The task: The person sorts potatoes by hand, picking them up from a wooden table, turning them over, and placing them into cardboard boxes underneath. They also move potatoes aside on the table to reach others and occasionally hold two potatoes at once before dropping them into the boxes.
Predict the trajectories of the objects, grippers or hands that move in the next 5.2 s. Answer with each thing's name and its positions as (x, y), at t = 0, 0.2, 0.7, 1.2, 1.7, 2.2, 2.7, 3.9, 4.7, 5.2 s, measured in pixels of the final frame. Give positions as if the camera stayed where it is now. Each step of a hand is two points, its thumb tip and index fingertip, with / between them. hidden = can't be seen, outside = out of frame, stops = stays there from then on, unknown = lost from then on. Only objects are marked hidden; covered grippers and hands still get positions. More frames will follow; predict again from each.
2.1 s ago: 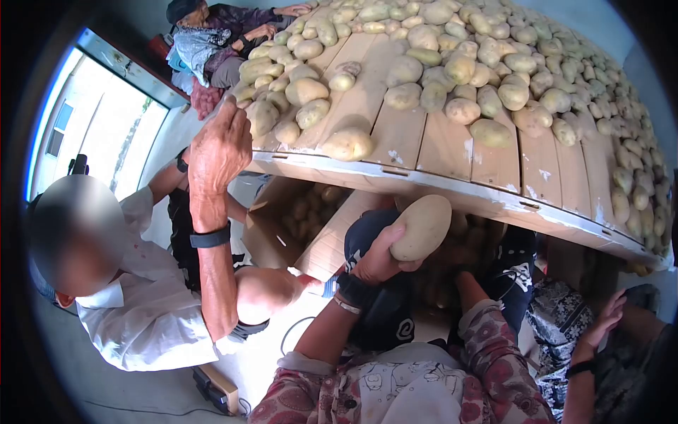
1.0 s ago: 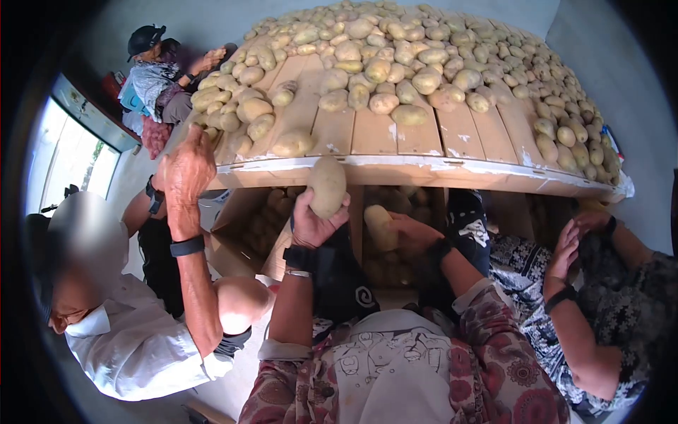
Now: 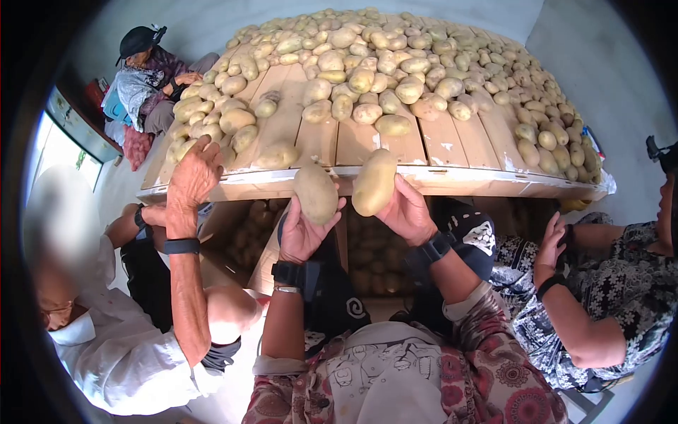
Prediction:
large smooth oval potato: (316, 194) (321, 195) (325, 200) (327, 200) (329, 201) (311, 153) (303, 137) stops
large yellow oblong potato: (374, 182) (383, 195) (346, 132) (333, 129) stops
pale blemished potato: (276, 156) (276, 156) (276, 156) (276, 156) (276, 156) hidden hidden (278, 140) (261, 151) (274, 139)
left hand: (291, 194)/(320, 179) (296, 195)/(326, 181) (305, 193)/(337, 186) (304, 193)/(338, 186) (317, 209)/(339, 197) (320, 162)/(299, 145) (310, 146)/(289, 129) (275, 149)/(269, 130) (249, 147)/(252, 146) (262, 142)/(254, 140)
right hand: (398, 172)/(372, 163) (399, 171)/(372, 171) (352, 115)/(353, 111) (334, 143)/(342, 122) (362, 167)/(363, 162) (370, 232)/(368, 226) (361, 225)/(358, 219) (367, 215)/(364, 212) stops

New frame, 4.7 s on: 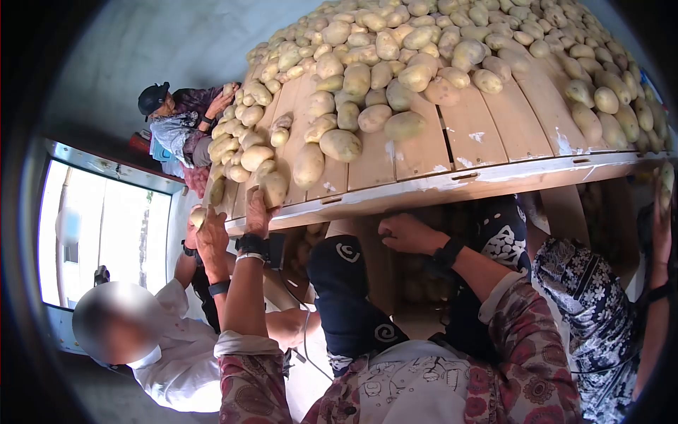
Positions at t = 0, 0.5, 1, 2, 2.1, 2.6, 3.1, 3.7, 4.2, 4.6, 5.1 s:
pale blemished potato: (273, 188) (281, 174) stops
rounded yellow potato: (415, 76) (415, 76) (415, 76) (413, 86) (415, 93) (389, 99) (373, 106) (393, 113) (381, 133) (421, 127) (427, 138)
pinkish-brown potato: (443, 91) (443, 91) (443, 91) hidden hidden hidden hidden hidden hidden (400, 152) (395, 159)
left hand: (260, 188)/(266, 183) (271, 180)/(267, 177) (312, 247)/(310, 240) (338, 226)/(332, 219) (339, 227)/(333, 222) (352, 232)/(347, 224) (365, 226)/(359, 210) (363, 225)/(358, 204) (369, 226)/(356, 195) (364, 227)/(352, 197) (381, 228)/(369, 196)
right hand: (386, 241)/(384, 234) (388, 239)/(387, 232) (385, 231)/(392, 227) (394, 96)/(425, 75) (396, 106)/(426, 82) (376, 110)/(388, 82) (363, 125)/(368, 100) (380, 134)/(401, 105) (364, 154)/(388, 125) (404, 128)/(413, 121) (413, 148)/(426, 132)

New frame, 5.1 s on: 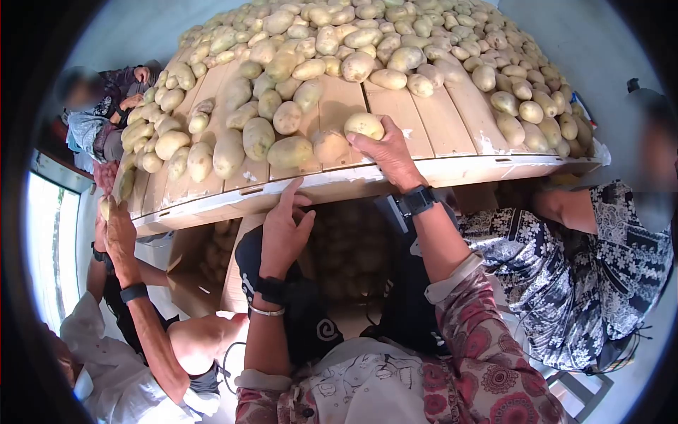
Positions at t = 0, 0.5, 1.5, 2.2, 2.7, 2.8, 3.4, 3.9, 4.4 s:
rounded yellow potato: (363, 128) (372, 184) hidden hidden hidden hidden hidden hidden hidden
pinkish-brown potato: (331, 146) (331, 146) (331, 146) (331, 146) (326, 145) (327, 146) (363, 161) hidden hidden
left hand: (312, 216)/(302, 182) (292, 207)/(282, 182) (215, 227)/(210, 212) (218, 224)/(214, 210) (230, 220)/(222, 205) (233, 220)/(226, 205) (300, 229)/(287, 205) (369, 192)/(358, 165) (386, 190)/(370, 179)
right hand: (351, 135)/(362, 122) (393, 157)/(365, 156) (353, 238)/(352, 234) (332, 170)/(334, 151) (325, 164)/(318, 129) (325, 164)/(321, 130) (379, 129)/(351, 148) (357, 172)/(322, 172) (377, 155)/(332, 160)

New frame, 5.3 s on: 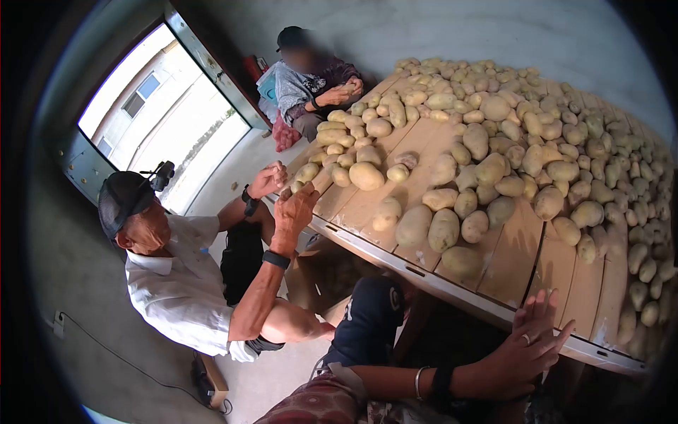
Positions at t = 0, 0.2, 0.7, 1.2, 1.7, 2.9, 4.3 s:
pinkish-brown potato: hidden hidden (469, 328) (482, 326) (382, 312) hidden hidden
greenish-yellow flat potato: (463, 262) (463, 262) (463, 262) (463, 262) (463, 262) (463, 262) (455, 320)
left hand: (536, 377)/(564, 344) (534, 373)/(556, 354) (481, 300)/(480, 272) (456, 325)/(472, 320) (366, 294)/(401, 301) (388, 303)/(394, 289) (455, 298)/(471, 312)
right hand: (576, 321)/(556, 290) (572, 325)/(547, 296) (495, 315)/(467, 300) (505, 322)/(478, 303) (593, 322)/(585, 297) (587, 319)/(575, 301) (510, 301)/(482, 297)

